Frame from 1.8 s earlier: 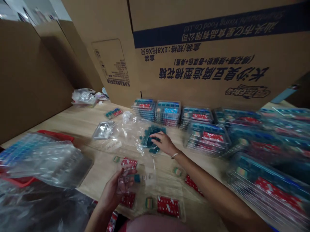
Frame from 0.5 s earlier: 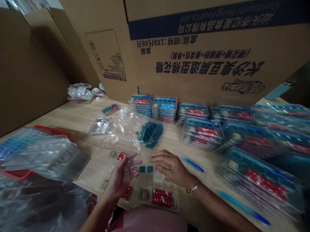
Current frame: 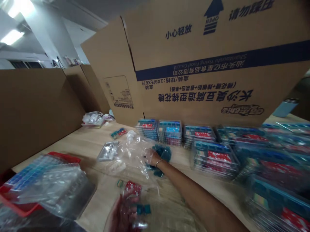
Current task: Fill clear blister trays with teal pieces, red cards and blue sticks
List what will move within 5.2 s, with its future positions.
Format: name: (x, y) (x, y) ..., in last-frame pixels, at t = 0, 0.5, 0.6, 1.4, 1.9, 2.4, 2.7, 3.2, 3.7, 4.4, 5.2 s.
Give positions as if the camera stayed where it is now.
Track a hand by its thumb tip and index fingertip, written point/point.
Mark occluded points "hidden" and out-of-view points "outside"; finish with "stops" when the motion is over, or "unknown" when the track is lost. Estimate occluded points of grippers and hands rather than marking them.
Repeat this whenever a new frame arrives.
clear blister tray with square pockets: (141, 208) (144, 204) (144, 205) (168, 208) (180, 212) (180, 212) (180, 212) (181, 212) (179, 212) (179, 211) (175, 213)
teal square piece: (140, 209) (141, 206) (140, 207) (159, 206) (164, 206) stops
teal square piece: (147, 209) (148, 205) (148, 206) (167, 207) (171, 208) stops
teal square piece: hidden hidden hidden (176, 171) (188, 197) (202, 214) (204, 224) (201, 227) (189, 208) (189, 208) (178, 208)
left hand: (127, 196)/(132, 192) (127, 192)/(133, 190) (128, 193)/(133, 191) (149, 188)/(152, 187) (176, 193)/(176, 186) (183, 199)/(181, 200) (187, 219)/(184, 207) outside/(176, 221) (174, 231)/(169, 220) (174, 229)/(170, 221) (171, 231)/(168, 221)
right hand: (144, 158)/(142, 158) (158, 156)/(154, 157) (155, 158)/(152, 159) (175, 172)/(174, 168) (179, 189)/(180, 190) (186, 201)/(185, 201) (186, 209)/(186, 211) outside (189, 215)/(188, 217) (186, 218)/(186, 223) (158, 163)/(157, 165)

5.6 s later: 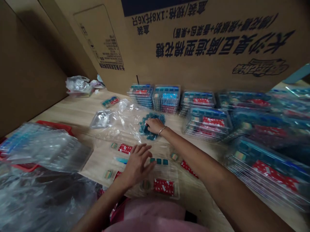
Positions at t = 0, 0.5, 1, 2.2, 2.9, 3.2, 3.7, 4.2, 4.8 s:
clear blister tray with square pockets: (161, 162) (161, 162) (161, 162) (153, 163) (151, 164) (151, 164) (145, 163) (145, 162) (150, 164)
teal square piece: (152, 160) (152, 160) (152, 160) (152, 160) hidden hidden hidden hidden (142, 160)
teal square piece: (159, 161) (159, 161) (159, 161) (159, 161) (159, 161) hidden hidden hidden (150, 162)
teal square piece: (165, 162) (165, 162) (165, 162) (165, 162) (165, 162) hidden hidden hidden (157, 168)
teal square piece: hidden (152, 124) (152, 143) (165, 162) hidden hidden hidden hidden (166, 165)
teal square piece: hidden hidden hidden hidden (148, 153) (143, 154) (139, 161) (137, 159) (135, 160)
left hand: (155, 161)/(153, 158) (145, 135)/(145, 131) (150, 146)/(147, 139) (139, 166)/(140, 162) (151, 156)/(148, 152) (143, 154)/(141, 161) (136, 164)/(136, 160) (136, 161)/(135, 152) (136, 159)/(135, 150)
right hand: (149, 126)/(146, 126) (151, 127)/(150, 127) (152, 148)/(148, 145) (150, 125)/(147, 124) (151, 156)/(150, 155) (145, 157)/(144, 154) (142, 164)/(141, 164) (142, 164)/(137, 163) (160, 154)/(159, 142)

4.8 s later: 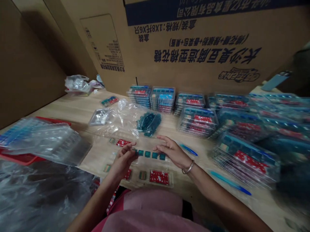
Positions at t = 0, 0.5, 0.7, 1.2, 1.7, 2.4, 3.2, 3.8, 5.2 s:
clear blister tray with square pockets: (148, 154) (156, 157) (156, 157) (157, 167) (155, 166) (157, 165) (176, 145) (174, 142) (174, 142)
clear tray with red card: (157, 177) (157, 177) (157, 177) (157, 174) (156, 176) (158, 174) (176, 155) (174, 150) (174, 150)
clear tray with red card and blue stick: (182, 159) (182, 159) (182, 159) (182, 159) (182, 159) (178, 149) (169, 162) (162, 172) (163, 172)
clear tray with red card and blue stick: (122, 172) (122, 172) (122, 172) (122, 172) (122, 172) (122, 172) (122, 172) (121, 172) (115, 156)
teal square piece: (140, 153) (149, 156) (150, 156) (150, 167) (150, 164) hidden hidden (168, 140) (168, 140)
teal square piece: (148, 154) (156, 158) (156, 158) (157, 166) (156, 165) (157, 165) (167, 151) (174, 142) (174, 142)
teal square piece: (155, 155) (163, 159) (163, 160) (163, 166) hidden hidden hidden (179, 143) (179, 143)
teal square piece: (162, 157) (171, 159) (169, 160) (169, 165) hidden hidden hidden (185, 145) (185, 145)
teal square piece: (134, 152) (142, 154) (143, 153) (144, 166) hidden hidden hidden (163, 139) (163, 139)
left hand: (136, 150)/(134, 143) (144, 154)/(142, 148) (146, 154)/(144, 147) (141, 189)/(146, 176) (144, 184)/(145, 175) (149, 184)/(149, 174) (163, 155)/(168, 145) (110, 151)/(110, 150) (130, 146)/(128, 141)
right hand: (157, 145)/(156, 136) (164, 152)/(163, 147) (166, 151)/(164, 149) (166, 192)/(162, 179) (162, 190)/(159, 173) (162, 167)/(162, 164) (187, 172)/(186, 176) (162, 176)/(162, 178) (152, 143)/(149, 141)

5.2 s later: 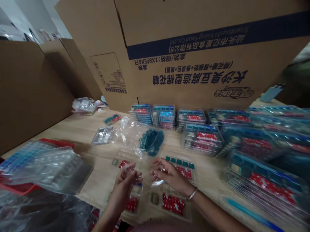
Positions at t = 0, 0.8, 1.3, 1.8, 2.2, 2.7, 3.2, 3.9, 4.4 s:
clear blister tray with square pockets: (144, 175) (139, 178) (148, 187) (148, 187) (148, 187) (148, 187) (148, 187) (150, 190) (153, 191)
teal square piece: hidden hidden (153, 146) (144, 169) (148, 175) (148, 180) (154, 185) (156, 193) (153, 191)
left hand: (134, 171)/(131, 165) (129, 169)/(126, 166) (137, 172)/(132, 162) (146, 172)/(144, 174) (148, 176)/(146, 176) (150, 182)/(148, 180) (149, 183)/(146, 180) (144, 177)/(140, 172) (142, 178)/(142, 170)
right hand: (156, 169)/(153, 164) (154, 138)/(151, 138) (154, 146)/(152, 143) (144, 169)/(146, 171) (147, 172)/(149, 176) (148, 175)/(150, 178) (155, 185)/(156, 185) (158, 196)/(160, 199) (156, 191)/(157, 193)

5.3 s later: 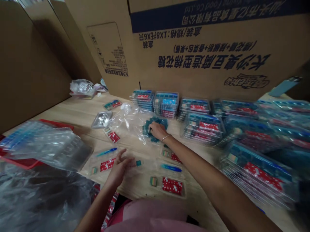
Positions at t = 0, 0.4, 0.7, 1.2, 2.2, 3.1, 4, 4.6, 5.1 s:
clear blister tray with square pockets: (140, 164) (144, 159) (148, 157) (143, 164) (142, 157) (141, 163) stops
teal square piece: hidden hidden (153, 136) (147, 162) (141, 156) (139, 163) (139, 163) (139, 163) hidden
teal square piece: hidden hidden hidden hidden hidden (150, 132) (144, 148) (145, 153) (147, 160)
left hand: (133, 158)/(127, 150) (135, 152)/(127, 141) (135, 150)/(130, 144) (136, 158)/(132, 150) (136, 155)/(126, 143) (150, 135)/(149, 132) (147, 152)/(144, 143) (148, 157)/(144, 147) (146, 165)/(145, 152)
right hand: (151, 130)/(148, 130) (154, 135)/(150, 133) (154, 138)/(151, 133) (142, 166)/(141, 162) (151, 130)/(149, 131) (152, 136)/(151, 132) (147, 152)/(147, 149) (148, 156)/(150, 155) (150, 164)/(149, 165)

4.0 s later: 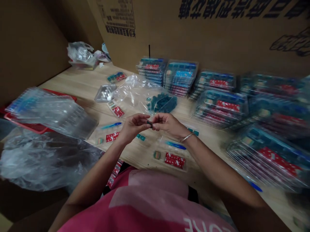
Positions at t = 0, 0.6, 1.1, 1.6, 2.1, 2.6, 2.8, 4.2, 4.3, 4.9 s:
clear blister tray with square pockets: (142, 138) (142, 138) (142, 138) (145, 133) (144, 133) (145, 133) (145, 132) (147, 134) (147, 134) (150, 132)
teal square piece: (149, 122) (150, 127) (151, 135) (145, 132) (144, 132) (145, 132) (145, 131) hidden hidden (151, 131)
teal square piece: hidden hidden hidden hidden hidden hidden (163, 109) (150, 133) (149, 133) (164, 128)
left hand: (152, 127)/(150, 118) (153, 132)/(149, 122) (150, 139)/(150, 127) (141, 139)/(142, 131) (142, 137)/(143, 129) (148, 134)/(149, 132) (148, 133)/(150, 128) (144, 134)/(146, 132) (144, 134)/(147, 132) (151, 133)/(153, 131)
right hand: (152, 127)/(152, 124) (153, 131)/(155, 130) (154, 138)/(154, 140) (147, 134)/(145, 132) (149, 122)/(148, 123) (159, 107)/(157, 107) (162, 109)/(162, 108) (152, 135)/(152, 134) (151, 134)/(150, 134) (173, 128)/(169, 128)

